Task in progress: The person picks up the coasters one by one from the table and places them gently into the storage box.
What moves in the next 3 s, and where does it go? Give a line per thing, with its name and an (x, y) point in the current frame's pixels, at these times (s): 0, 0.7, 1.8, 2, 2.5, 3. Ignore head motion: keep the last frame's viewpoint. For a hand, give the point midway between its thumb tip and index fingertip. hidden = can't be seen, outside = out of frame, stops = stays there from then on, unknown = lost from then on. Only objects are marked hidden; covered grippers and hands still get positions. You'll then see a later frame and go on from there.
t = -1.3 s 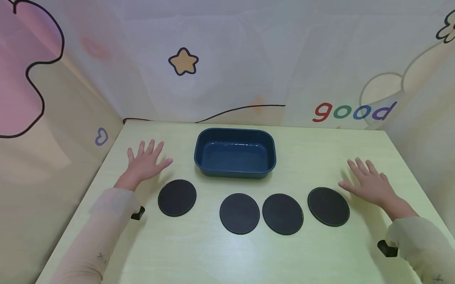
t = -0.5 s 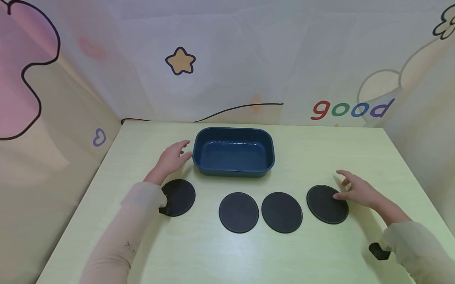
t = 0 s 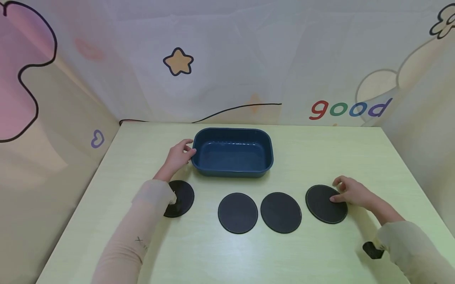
round black coaster: (326, 204) (326, 204) (327, 204) (327, 202) (322, 184) (295, 158)
right hand: (326, 190) (327, 192) (331, 187) (332, 184) (331, 169) (307, 146)

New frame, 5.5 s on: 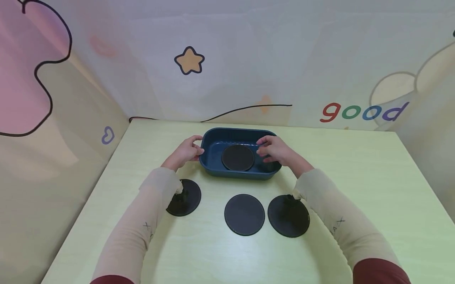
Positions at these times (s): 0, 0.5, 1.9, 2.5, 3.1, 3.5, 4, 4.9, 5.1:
round black coaster: (289, 216) (289, 216) (289, 216) (289, 216) (289, 216) (289, 216) (291, 213) (275, 171) (265, 159)
right hand: (258, 147) (271, 159) (292, 191) (291, 197) (292, 197) (293, 196) (297, 192) (287, 156) (279, 148)

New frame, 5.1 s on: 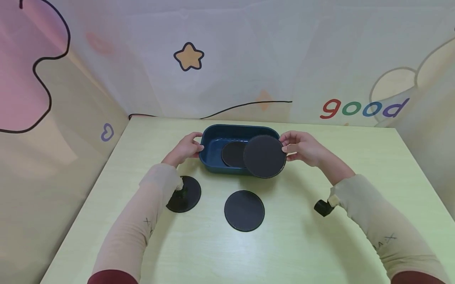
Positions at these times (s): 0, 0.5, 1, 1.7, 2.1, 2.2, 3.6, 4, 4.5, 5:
round black coaster: (264, 156) (242, 145) (238, 148) (238, 151) stops
right hand: (279, 145) (259, 139) (254, 143) (253, 145) (253, 148) (253, 148) (253, 156) (253, 171) (252, 186) (251, 190)

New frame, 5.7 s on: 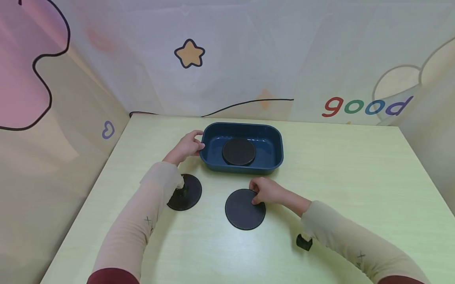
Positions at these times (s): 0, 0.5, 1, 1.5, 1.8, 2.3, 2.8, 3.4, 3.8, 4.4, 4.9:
round black coaster: (245, 209) (246, 210) (247, 211) (250, 209) (250, 203) (246, 172) (240, 144) (238, 146) (239, 147) stops
right hand: (253, 194) (254, 194) (257, 192) (260, 188) (260, 180) (260, 156) (259, 138) (255, 141) (255, 143) stops

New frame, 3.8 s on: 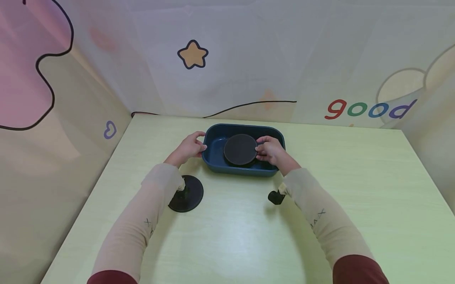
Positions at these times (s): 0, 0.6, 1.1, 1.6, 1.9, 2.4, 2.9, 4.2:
round black coaster: (186, 194) (186, 194) (186, 194) (186, 194) (186, 194) (186, 194) (186, 194) (203, 196)
right hand: (257, 145) (257, 147) (258, 147) (255, 147) (251, 150) (237, 162) (220, 184) (220, 204)

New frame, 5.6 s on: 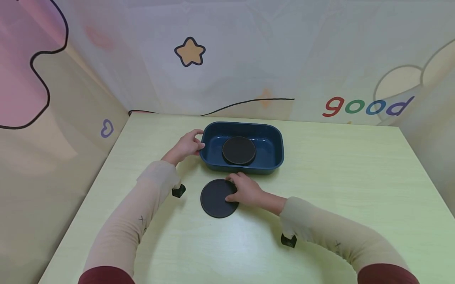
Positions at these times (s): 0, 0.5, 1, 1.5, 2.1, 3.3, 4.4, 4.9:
round black coaster: (220, 198) (220, 199) (220, 201) (220, 201) (220, 204) (231, 156) (238, 148) (239, 149)
right hand: (228, 186) (230, 186) (232, 189) (233, 189) (234, 187) (249, 146) (255, 142) (255, 144)

